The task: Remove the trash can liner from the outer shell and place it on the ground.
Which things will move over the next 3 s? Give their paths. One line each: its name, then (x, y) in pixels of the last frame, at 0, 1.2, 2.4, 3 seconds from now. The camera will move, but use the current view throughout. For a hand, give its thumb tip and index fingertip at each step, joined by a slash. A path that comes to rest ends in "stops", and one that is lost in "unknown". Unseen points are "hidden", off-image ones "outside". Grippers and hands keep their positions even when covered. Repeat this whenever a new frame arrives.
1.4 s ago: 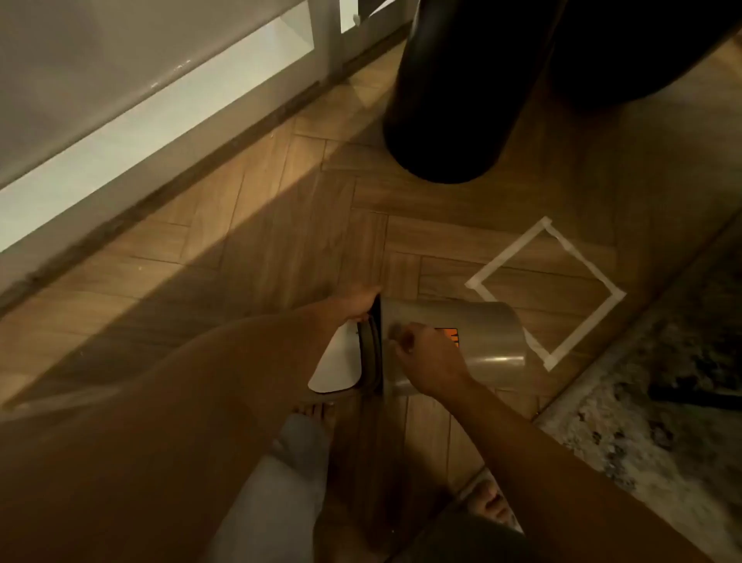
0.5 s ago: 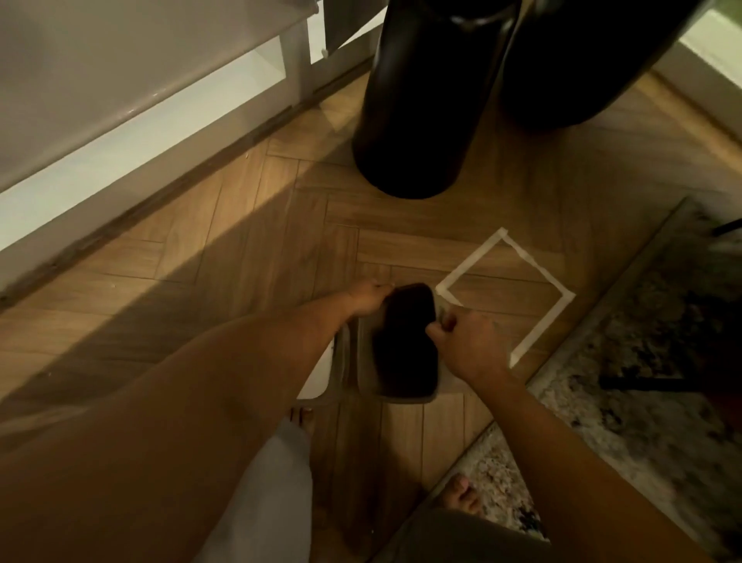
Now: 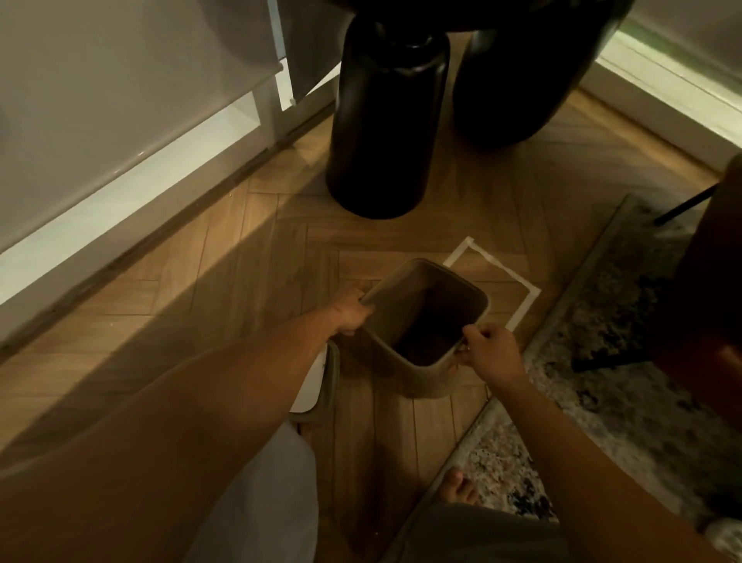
gray-beige plastic trash can body: (424, 323) (429, 327) (441, 378) (435, 375)
left hand: (374, 303)/(374, 305) (414, 324)/(404, 308) (400, 407)/(409, 345) (400, 397)/(404, 346)
right hand: (465, 333)/(467, 345) (462, 346)/(470, 323) (437, 451)/(482, 401) (440, 433)/(492, 396)

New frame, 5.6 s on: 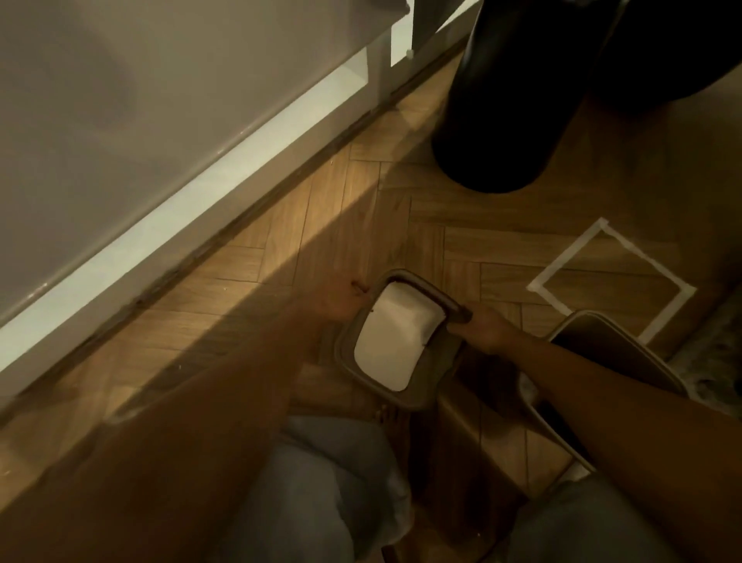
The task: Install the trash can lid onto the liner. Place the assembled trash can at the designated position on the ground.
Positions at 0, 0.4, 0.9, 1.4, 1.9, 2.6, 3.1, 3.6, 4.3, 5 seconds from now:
trash can lid with white swing flap: (399, 339) (460, 322) (640, 303) (681, 309) outside (688, 322) (644, 366) (624, 378) (616, 391) (626, 388)
left hand: (372, 294)/(365, 298) (444, 268)/(443, 263) (615, 252)/(611, 249) (675, 272)/(669, 260) (680, 268)/(622, 266) (645, 281)/(620, 275) (621, 334)/(590, 328) (607, 343)/(580, 325) (601, 358)/(570, 324) (618, 359)/(609, 303)
right hand: (446, 323)/(446, 317) (519, 302)/(519, 281) (572, 401)/(575, 324) (714, 356)/(709, 345) outside outside outside/(711, 408) (723, 401)/(687, 414) (712, 412)/(671, 426) (693, 407)/(714, 381)

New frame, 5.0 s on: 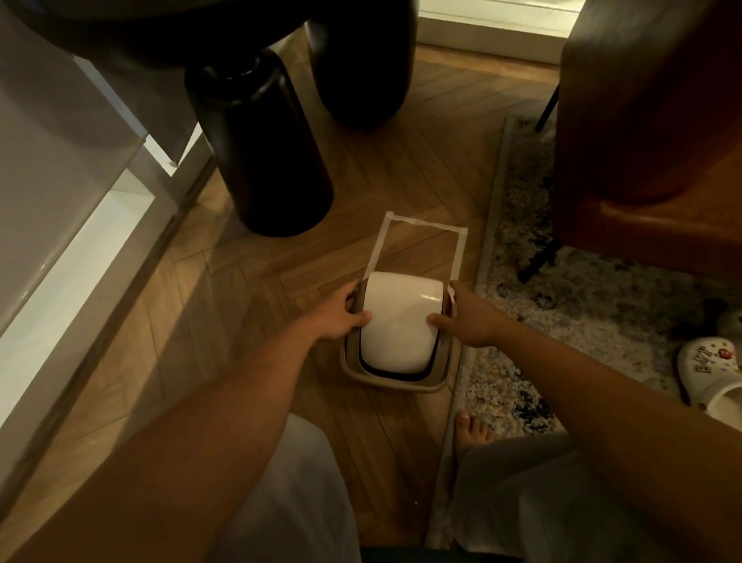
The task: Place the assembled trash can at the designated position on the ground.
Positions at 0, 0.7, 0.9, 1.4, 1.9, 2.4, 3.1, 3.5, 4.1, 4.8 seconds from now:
gray-beige plastic trash can body: (394, 384) (394, 384) (394, 384) (394, 384) (396, 385) (396, 377) (403, 347) (412, 319) (416, 285) (424, 235)
trash can lid with white swing flap: (400, 326) (395, 327) (395, 327) (397, 327) (401, 330) (402, 322) (413, 292) (420, 265) (424, 231) (433, 180)
left hand: (373, 312)/(360, 278) (371, 297)/(368, 268) (371, 297)/(368, 267) (377, 299)/(356, 270) (382, 356)/(360, 300) (373, 372)/(352, 299) (385, 339)/(368, 275) (394, 310)/(377, 259) (398, 273)/(383, 229) (410, 218)/(400, 176)
right hand: (426, 316)/(440, 291) (410, 343)/(436, 279) (409, 342)/(436, 277) (409, 342)/(444, 274) (405, 377)/(449, 302) (406, 387)/(452, 314) (418, 352)/(462, 284) (428, 320)/(466, 256) (435, 280)/(465, 224) (444, 227)/(474, 175)

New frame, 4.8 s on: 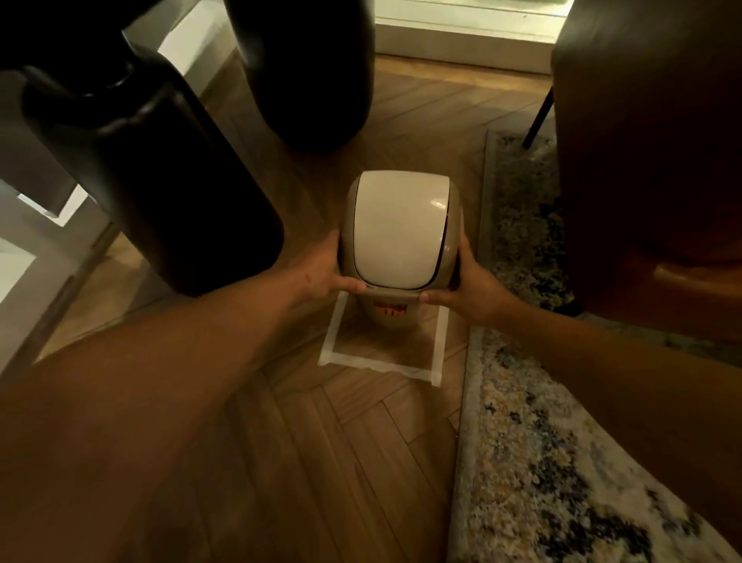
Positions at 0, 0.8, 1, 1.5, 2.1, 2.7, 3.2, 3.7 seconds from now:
gray-beige plastic trash can body: (394, 309) (397, 302) (394, 311) (387, 330) (390, 327) stops
trash can lid with white swing flap: (401, 231) (408, 223) (405, 233) (399, 253) (401, 250) stops
left hand: (372, 289)/(355, 226) (372, 276)/(356, 216) (367, 287)/(349, 228) (363, 309)/(347, 249) (358, 303)/(341, 263) (355, 300)/(334, 247) (356, 303)/(339, 240) (357, 298)/(339, 241)
right hand: (421, 299)/(459, 222) (424, 286)/(464, 217) (421, 298)/(460, 226) (417, 321)/(450, 249) (430, 316)/(450, 253) (428, 310)/(464, 243) (426, 318)/(457, 237) (426, 310)/(459, 228)

